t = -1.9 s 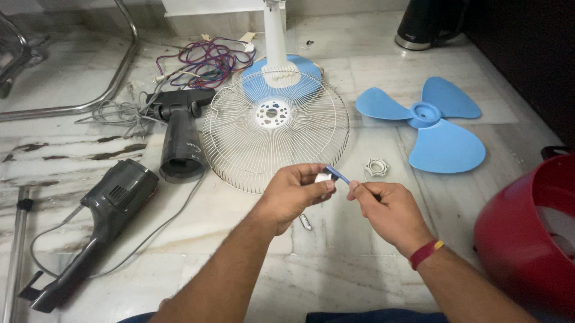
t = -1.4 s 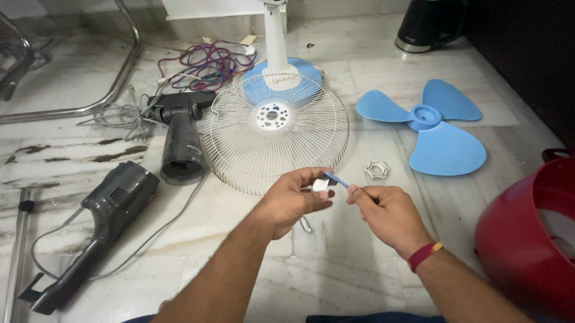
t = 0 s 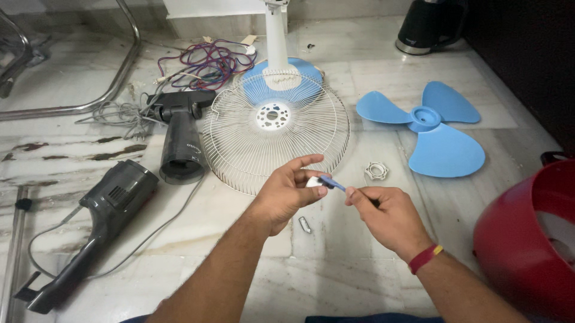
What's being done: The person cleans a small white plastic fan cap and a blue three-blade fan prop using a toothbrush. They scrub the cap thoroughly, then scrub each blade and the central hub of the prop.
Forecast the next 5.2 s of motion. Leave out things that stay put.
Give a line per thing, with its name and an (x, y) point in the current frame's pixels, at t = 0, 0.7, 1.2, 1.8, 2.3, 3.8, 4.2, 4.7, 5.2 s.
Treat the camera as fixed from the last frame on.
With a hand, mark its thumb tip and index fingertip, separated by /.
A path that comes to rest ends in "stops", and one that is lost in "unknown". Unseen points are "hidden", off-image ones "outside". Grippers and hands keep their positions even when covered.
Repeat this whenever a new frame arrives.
small white plastic fan cap: (315, 183) (313, 187) (320, 199) (317, 188) (317, 189) (313, 185) (313, 188) stops
left hand: (325, 191)/(323, 160) (324, 198)/(322, 167) (324, 193)/(330, 183) (325, 203)/(323, 161) (328, 202)/(329, 179) (323, 200)/(315, 180) (324, 202)/(317, 183) (326, 200)/(319, 180) (325, 206)/(317, 186)
right hand: (349, 191)/(347, 205) (347, 196)/(344, 210) (349, 195)/(344, 210) (349, 196)/(346, 215) (348, 195)/(345, 211) (350, 206)/(339, 213) (350, 201)/(339, 209) (345, 199)/(345, 207) (351, 189)/(352, 204)

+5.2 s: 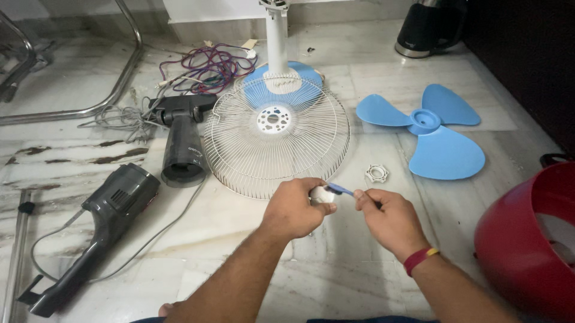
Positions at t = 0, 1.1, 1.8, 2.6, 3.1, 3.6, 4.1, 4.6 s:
blue toothbrush: (351, 193) (348, 194) (345, 196) (351, 197) (354, 194) (342, 201) (346, 197) (348, 195)
left hand: (331, 210)/(322, 190) (340, 208)/(322, 194) (339, 204)/(326, 195) (342, 201)/(329, 183) (341, 208)/(329, 192) (340, 210)/(329, 190) (337, 208)/(327, 190) (333, 207)/(322, 183)
right hand: (357, 193)/(358, 208) (352, 195)/(358, 213) (347, 194)/(354, 207) (357, 192)/(356, 215) (358, 192)/(361, 209) (346, 198)/(344, 204) (347, 195)/(350, 209) (348, 193)/(355, 208)

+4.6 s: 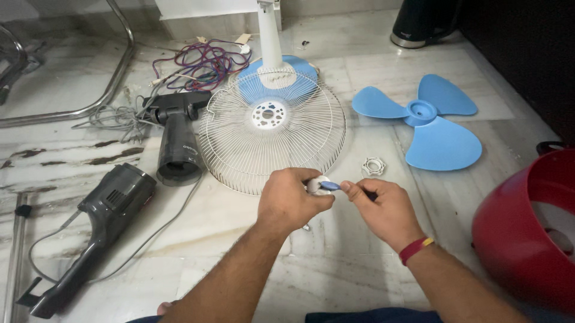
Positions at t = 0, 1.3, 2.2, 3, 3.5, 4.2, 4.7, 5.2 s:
left hand: (328, 200)/(317, 176) (331, 199)/(323, 186) (330, 201)/(322, 180) (327, 201)/(320, 176) (331, 207)/(324, 176) stops
right hand: (343, 185)/(350, 200) (343, 183)/(349, 205) (343, 186)/(348, 197) (352, 179)/(362, 206) (340, 185)/(360, 214) stops

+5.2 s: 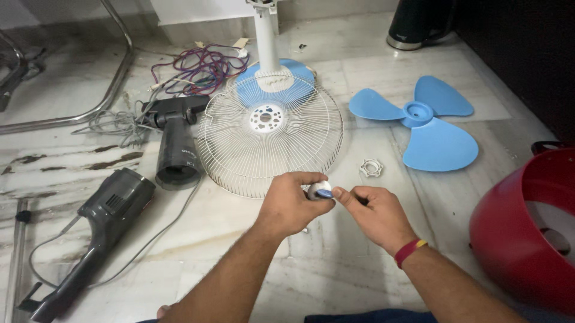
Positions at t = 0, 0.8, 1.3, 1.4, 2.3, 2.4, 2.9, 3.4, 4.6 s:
blue toothbrush: (336, 195) (342, 190) (342, 189) (341, 190) (342, 190) (341, 191) (337, 192) (343, 186) (344, 186)
left hand: (331, 203)/(323, 180) (323, 207)/(319, 180) (323, 207)/(320, 180) (322, 208)/(320, 181) (322, 196)/(326, 179) (321, 190)/(328, 179) (310, 178)/(309, 169) (316, 180)/(315, 167) (317, 194)/(316, 166)
right hand: (335, 191)/(357, 218) (341, 187)/(358, 211) (339, 185)/(361, 213) (339, 186)/(359, 213) (343, 187)/(356, 216) (340, 186)/(357, 215) (338, 190)/(347, 210) (345, 184)/(350, 205) (353, 187)/(351, 194)

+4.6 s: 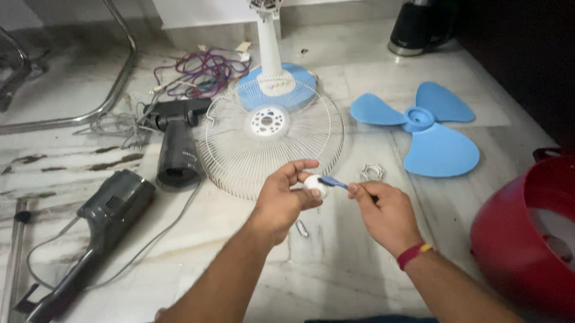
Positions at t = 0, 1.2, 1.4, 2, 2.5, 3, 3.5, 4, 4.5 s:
blue toothbrush: (345, 187) (339, 187) (343, 184) (335, 189) (335, 189) (331, 192) (337, 191) (332, 191) (331, 188)
left hand: (318, 195)/(317, 166) (318, 190)/(320, 167) (318, 190)/(321, 167) (318, 192)/(319, 166) (317, 192)/(316, 164) (320, 197)/(313, 164) (316, 193)/(302, 162) stops
right hand: (355, 188)/(352, 196) (345, 190)/(344, 203) (348, 186)/(348, 194) (340, 191)/(344, 195) (342, 193)/(342, 201) (338, 196)/(336, 195) (349, 200)/(343, 204) (342, 197)/(339, 202) (340, 195)/(335, 197)

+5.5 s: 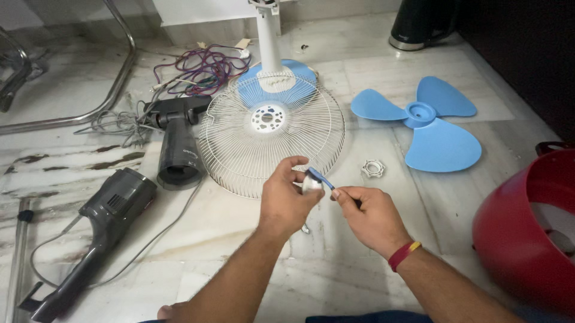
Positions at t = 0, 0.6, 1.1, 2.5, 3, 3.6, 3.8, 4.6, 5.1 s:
small white plastic fan cap: (312, 185) (306, 183) (306, 185) (297, 187) (307, 183) (312, 186) (310, 184) (313, 186) (308, 179)
blue toothbrush: (331, 187) (329, 187) (325, 190) (326, 198) (328, 195) (335, 188) (342, 187) (335, 191) (334, 186)
left hand: (322, 193)/(307, 162) (315, 192)/(298, 160) (316, 192)/(301, 160) (294, 175)/(300, 182) (297, 176)/(305, 171) (304, 178)/(306, 165) (301, 178)/(302, 163) (305, 178)/(309, 167) (310, 180)/(311, 164)
right hand: (336, 195)/(332, 198) (336, 196)/(335, 196) (333, 198)/(332, 195) (333, 203)/(333, 200) (338, 203)/(337, 203) (346, 194)/(339, 197) (352, 193)/(342, 198) (348, 196)/(340, 202) (341, 195)/(338, 201)

